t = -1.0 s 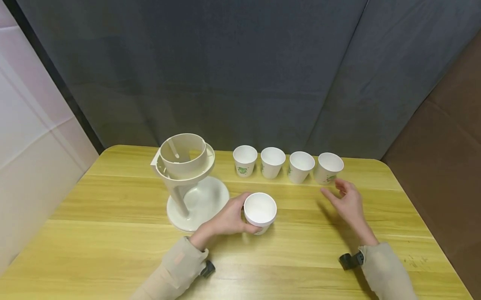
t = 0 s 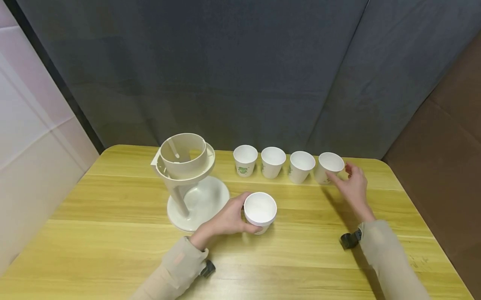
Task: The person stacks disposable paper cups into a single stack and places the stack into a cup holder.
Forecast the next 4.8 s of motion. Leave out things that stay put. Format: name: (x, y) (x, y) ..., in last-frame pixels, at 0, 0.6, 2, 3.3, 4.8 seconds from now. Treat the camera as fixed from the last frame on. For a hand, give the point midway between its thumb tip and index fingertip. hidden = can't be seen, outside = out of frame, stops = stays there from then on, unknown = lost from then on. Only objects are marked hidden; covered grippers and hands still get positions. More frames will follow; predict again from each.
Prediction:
white paper cup: (330, 167) (329, 167) (334, 174) (331, 192) (306, 205)
right hand: (325, 169) (321, 163) (325, 169) (322, 190) (296, 202)

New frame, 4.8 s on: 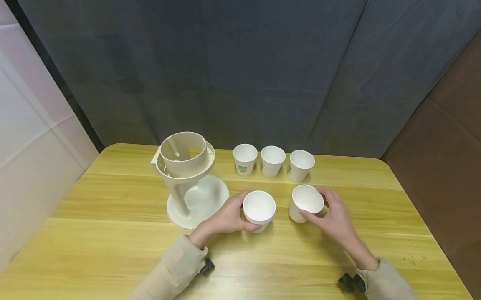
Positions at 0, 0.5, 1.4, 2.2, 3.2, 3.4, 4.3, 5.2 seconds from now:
white paper cup: (306, 203) (297, 204) (294, 188) (276, 181) (260, 202) (260, 204) stops
right hand: (296, 200) (287, 201) (285, 187) (266, 181) (249, 199) (249, 202) (249, 205) (278, 188)

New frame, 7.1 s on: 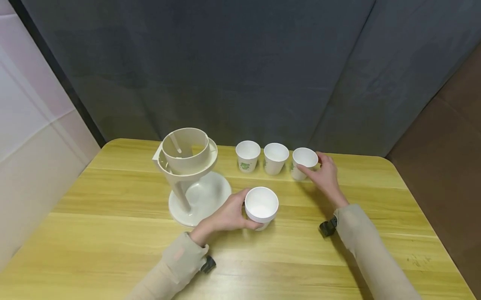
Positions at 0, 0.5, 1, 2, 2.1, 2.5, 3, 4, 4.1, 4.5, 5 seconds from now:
white paper cup: (304, 163) (303, 164) (307, 166) (311, 178) (311, 179) (309, 183) (305, 191) (296, 198) (297, 196) (299, 184) (282, 174)
right hand: (295, 160) (294, 160) (298, 163) (303, 175) (303, 176) (301, 181) (297, 189) (289, 195) (290, 193) (291, 183) (275, 175)

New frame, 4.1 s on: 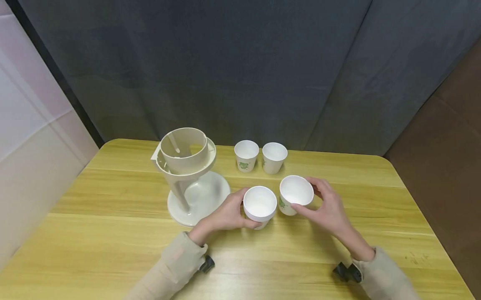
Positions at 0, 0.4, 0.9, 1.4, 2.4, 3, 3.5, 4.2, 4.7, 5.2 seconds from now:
white paper cup: (295, 195) (297, 183) (280, 173) (265, 186) (260, 202) stops
right hand: (288, 192) (289, 182) (273, 174) (257, 183) (251, 200) (251, 202) (263, 191) (276, 168) (275, 157) unknown

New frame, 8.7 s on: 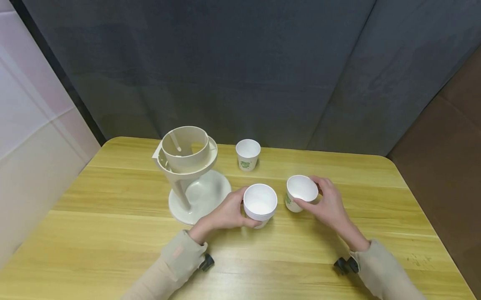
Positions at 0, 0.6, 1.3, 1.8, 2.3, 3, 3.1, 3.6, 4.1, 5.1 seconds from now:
white paper cup: (301, 193) (299, 203) (300, 185) (275, 181) (263, 192) (261, 200) stops
right hand: (291, 189) (290, 200) (291, 184) (267, 181) (253, 189) (249, 198) (249, 198) (251, 196) (262, 171) (251, 149)

